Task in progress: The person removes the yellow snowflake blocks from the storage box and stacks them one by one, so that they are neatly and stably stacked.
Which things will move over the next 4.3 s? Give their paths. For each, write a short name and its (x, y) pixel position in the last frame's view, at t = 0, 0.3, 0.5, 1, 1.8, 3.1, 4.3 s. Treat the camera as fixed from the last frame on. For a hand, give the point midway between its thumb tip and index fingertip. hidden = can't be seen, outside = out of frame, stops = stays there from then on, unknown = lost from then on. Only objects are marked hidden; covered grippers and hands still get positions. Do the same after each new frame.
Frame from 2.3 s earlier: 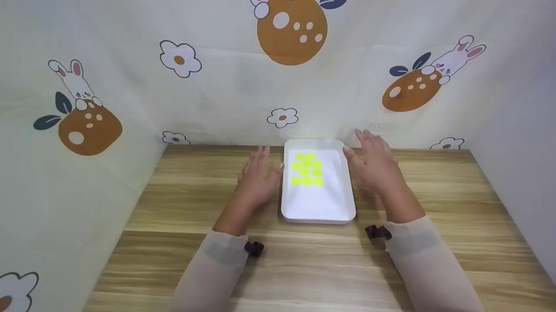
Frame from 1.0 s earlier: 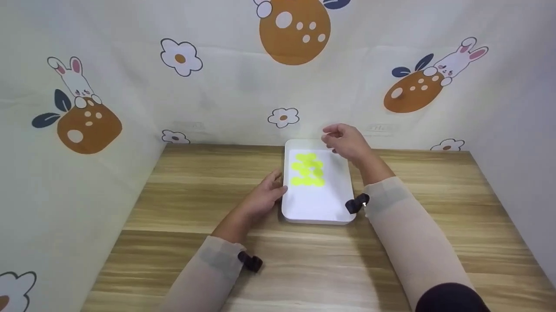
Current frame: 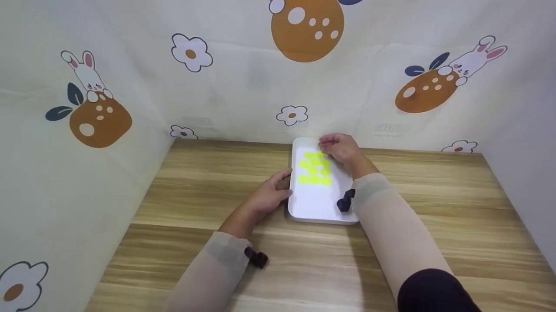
yellow snowflake block: (319, 156) (319, 156) (319, 156) (318, 155) (319, 155) (321, 148) (356, 140)
right hand: (317, 148) (318, 150) (317, 153) (317, 156) (316, 156) (319, 144) (357, 136)

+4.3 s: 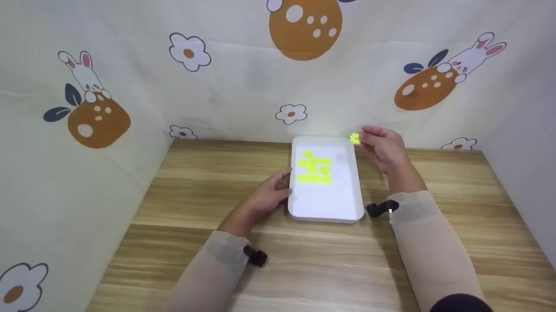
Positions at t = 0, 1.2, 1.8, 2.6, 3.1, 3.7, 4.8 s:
yellow snowflake block: (355, 139) (385, 159) (383, 166) stops
right hand: (357, 134) (385, 155) (384, 162) (386, 165) (389, 162) (372, 148) (323, 142)

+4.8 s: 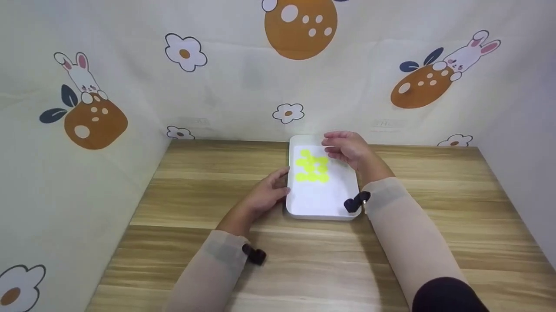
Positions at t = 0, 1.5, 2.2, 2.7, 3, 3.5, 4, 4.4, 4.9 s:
yellow snowflake block: (323, 159) (322, 160) (322, 159) (323, 157) (324, 157) (321, 149) (333, 139) (353, 142) (378, 152)
right hand: (321, 142) (320, 161) (318, 161) (321, 159) (321, 155) (321, 145) (334, 134) (355, 138) (378, 148)

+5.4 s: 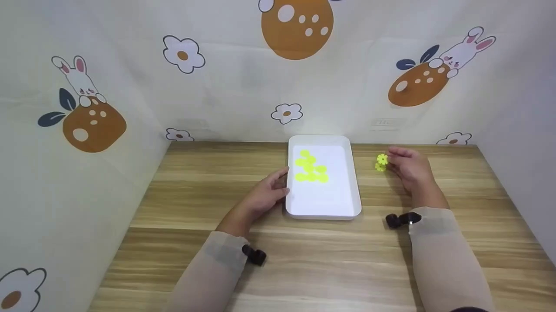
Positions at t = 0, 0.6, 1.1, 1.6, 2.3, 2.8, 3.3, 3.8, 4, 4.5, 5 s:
right hand: (382, 157) (383, 161) (384, 163) (384, 161) (362, 147) (328, 144) (317, 155) (318, 166) stops

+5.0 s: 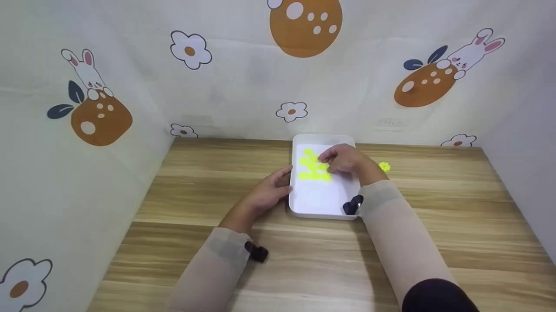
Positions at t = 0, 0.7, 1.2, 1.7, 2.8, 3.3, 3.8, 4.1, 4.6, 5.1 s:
yellow snowflake block: (324, 167) (323, 164) (323, 161) (324, 153) (373, 148) (386, 153) (388, 162) stops
right hand: (321, 168) (320, 167) (321, 158) (322, 151) (371, 147) (386, 154) (386, 163) stops

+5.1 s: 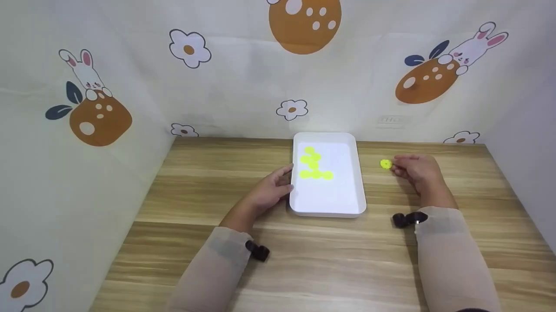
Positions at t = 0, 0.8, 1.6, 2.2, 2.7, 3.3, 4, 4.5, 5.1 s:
yellow snowflake block: (328, 175) (328, 175) (328, 175) (328, 175) (328, 175) (328, 175) (326, 169) (323, 159) (333, 144)
right hand: (390, 162) (368, 150) (324, 146) (321, 165) (327, 174) (327, 177) (324, 167) (321, 158) (331, 143)

